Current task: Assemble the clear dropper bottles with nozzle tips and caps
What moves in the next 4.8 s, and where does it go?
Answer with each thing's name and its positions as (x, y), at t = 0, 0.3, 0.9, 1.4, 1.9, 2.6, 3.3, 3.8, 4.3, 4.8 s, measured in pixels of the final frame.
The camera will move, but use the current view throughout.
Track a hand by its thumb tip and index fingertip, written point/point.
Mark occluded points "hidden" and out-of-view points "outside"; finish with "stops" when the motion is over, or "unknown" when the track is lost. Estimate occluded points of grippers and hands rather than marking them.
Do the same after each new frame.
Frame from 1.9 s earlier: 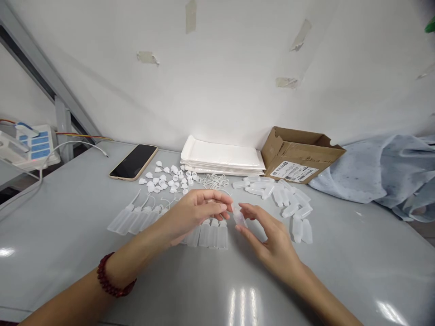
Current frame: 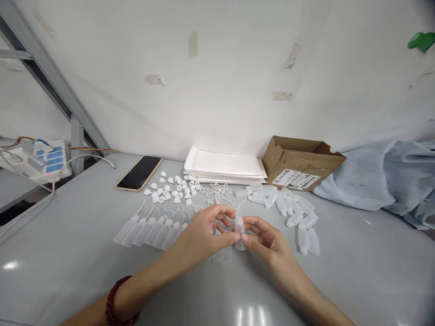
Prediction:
clear dropper bottle: (240, 237) (241, 237) (245, 246) (244, 245) (241, 249) (240, 247) (239, 248) (238, 245) (241, 249) (241, 249)
white cap with curved nozzle: (239, 221) (241, 222) (248, 223) (243, 230) (239, 234) stops
left hand: (240, 236)/(237, 215) (237, 250)/(249, 222) (235, 244)/(249, 223) (237, 251)/(245, 234) (236, 255)/(240, 239) (243, 259)/(238, 238) (237, 255)/(236, 238) (216, 207)/(216, 206) (207, 213)/(206, 216) (206, 196)/(206, 200)
right hand: (241, 233)/(237, 224) (244, 235)/(235, 225) (240, 232)/(233, 230) (242, 231)/(236, 239) (240, 237)/(239, 242) (240, 235)/(240, 243) (240, 241)/(236, 237) (241, 237)/(240, 236) (247, 231)/(245, 229) (263, 216)/(262, 216)

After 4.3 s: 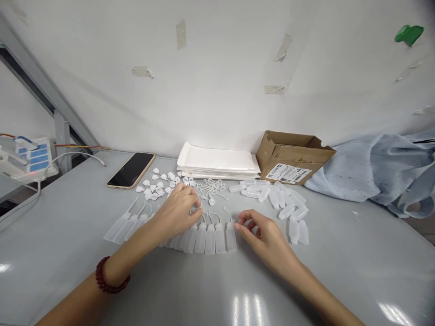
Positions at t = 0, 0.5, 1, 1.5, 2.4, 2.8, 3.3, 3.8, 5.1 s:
clear dropper bottle: hidden hidden (253, 197) (252, 203) (238, 221) (235, 227) (237, 227) (247, 220) (239, 236)
white cap with curved nozzle: hidden (198, 191) (203, 196) (214, 206) (229, 215) (229, 221) (232, 222) (245, 207) (238, 225)
left hand: (201, 208)/(199, 211) (199, 191)/(199, 195) (202, 195)/(204, 199) (214, 207)/(216, 206) (230, 223)/(229, 217) (233, 226)/(232, 221) (230, 223)/(238, 226) (222, 213)/(227, 213) (240, 245)/(241, 229)
right hand: (240, 224)/(237, 222) (255, 209)/(255, 209) (256, 207)/(246, 200) (256, 206)/(248, 198) (238, 225)/(237, 216) (236, 231)/(233, 222) (237, 232)/(232, 219) (245, 217)/(246, 208) (240, 227)/(236, 231)

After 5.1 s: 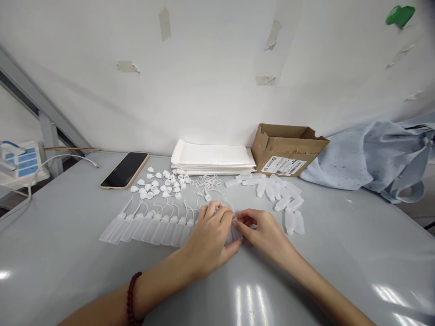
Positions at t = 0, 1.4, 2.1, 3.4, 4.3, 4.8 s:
clear dropper bottle: hidden hidden hidden (262, 192) (254, 193) (232, 216)
white cap with curved nozzle: hidden hidden hidden (183, 187) (214, 205) (215, 199)
left hand: (237, 239)/(238, 223) (234, 227)/(230, 213) (199, 191)/(204, 191) (196, 183)/(196, 188) (218, 203)/(218, 205) (216, 199)/(214, 198)
right hand: (237, 221)/(233, 225) (237, 220)/(236, 218) (277, 203)/(267, 198) (270, 194)/(257, 190) (253, 196)/(249, 190) (233, 224)/(230, 207)

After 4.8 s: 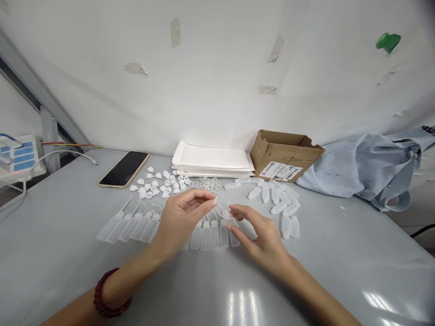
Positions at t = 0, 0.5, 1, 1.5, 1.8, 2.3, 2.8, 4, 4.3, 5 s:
clear dropper bottle: (231, 218) (231, 218) (235, 216) (232, 222) (231, 222) (230, 224) (233, 228) (241, 232) (239, 233) (238, 237)
white cap with curved nozzle: (216, 201) (220, 206) (217, 198) (224, 216) (223, 216) (230, 214) (233, 212) (242, 220) (240, 221) (239, 223)
left hand: (217, 201)/(215, 199) (218, 206)/(221, 207) (217, 201)/(216, 198) (224, 209)/(226, 214) (225, 210)/(226, 220) (229, 217)/(229, 220) (238, 242)/(237, 209) (246, 243)/(241, 225) (246, 243)/(238, 227) (244, 249)/(237, 230)
right hand: (232, 226)/(230, 209) (233, 226)/(232, 205) (237, 221)/(235, 204) (233, 227)/(230, 209) (234, 229)/(224, 215) (233, 225)/(227, 215) (239, 222)/(227, 213) (247, 229)/(253, 235) (244, 229)/(247, 231) (242, 230)/(246, 235)

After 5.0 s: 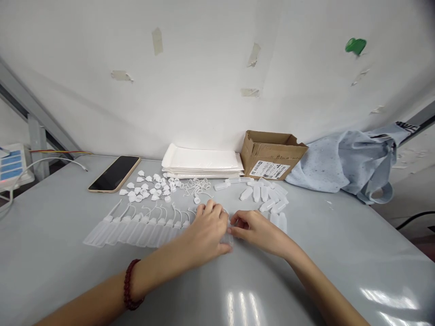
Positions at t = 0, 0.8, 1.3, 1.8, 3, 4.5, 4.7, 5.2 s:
clear dropper bottle: hidden hidden hidden hidden (243, 197) (224, 215) stops
white cap with curved nozzle: (197, 199) (197, 199) (197, 199) (195, 203) hidden (216, 209) (219, 209) (220, 209)
left hand: (232, 247)/(226, 229) (201, 191)/(196, 189) (195, 198)/(197, 198) (197, 204)/(199, 207) (194, 197)/(194, 202) (215, 209)/(221, 211) (217, 211)/(225, 212) (218, 214)/(219, 207)
right hand: (229, 228)/(234, 233) (228, 227)/(236, 238) (230, 225)/(241, 239) (232, 224)/(242, 237) (251, 200)/(238, 197) (224, 219)/(221, 210) stops

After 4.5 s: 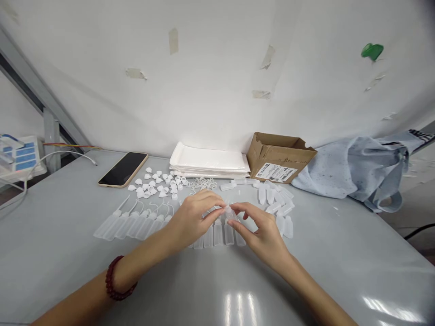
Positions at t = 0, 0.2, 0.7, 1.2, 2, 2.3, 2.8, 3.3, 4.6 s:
clear dropper bottle: (232, 216) (232, 216) (233, 216) (232, 218) (233, 220) (238, 217) (249, 229) (248, 234) (245, 236)
white cap with curved nozzle: (225, 208) (228, 208) (229, 209) (228, 213) (233, 207) (239, 202) (248, 215) (248, 222) (244, 223)
left hand: (224, 209)/(230, 211) (226, 211)/(233, 212) (227, 214)/(228, 207) (232, 216)/(230, 217) (230, 214)/(235, 211) (235, 230)/(238, 203) (251, 241)/(250, 217) (249, 244)/(245, 224) (239, 225)/(229, 201)
right hand: (231, 219)/(229, 209) (232, 219)/(231, 210) (230, 219)/(231, 213) (231, 220)/(230, 219) (233, 218)/(229, 198) (237, 213)/(232, 202) (252, 219)/(252, 230) (251, 227)/(253, 233) (246, 227)/(247, 231)

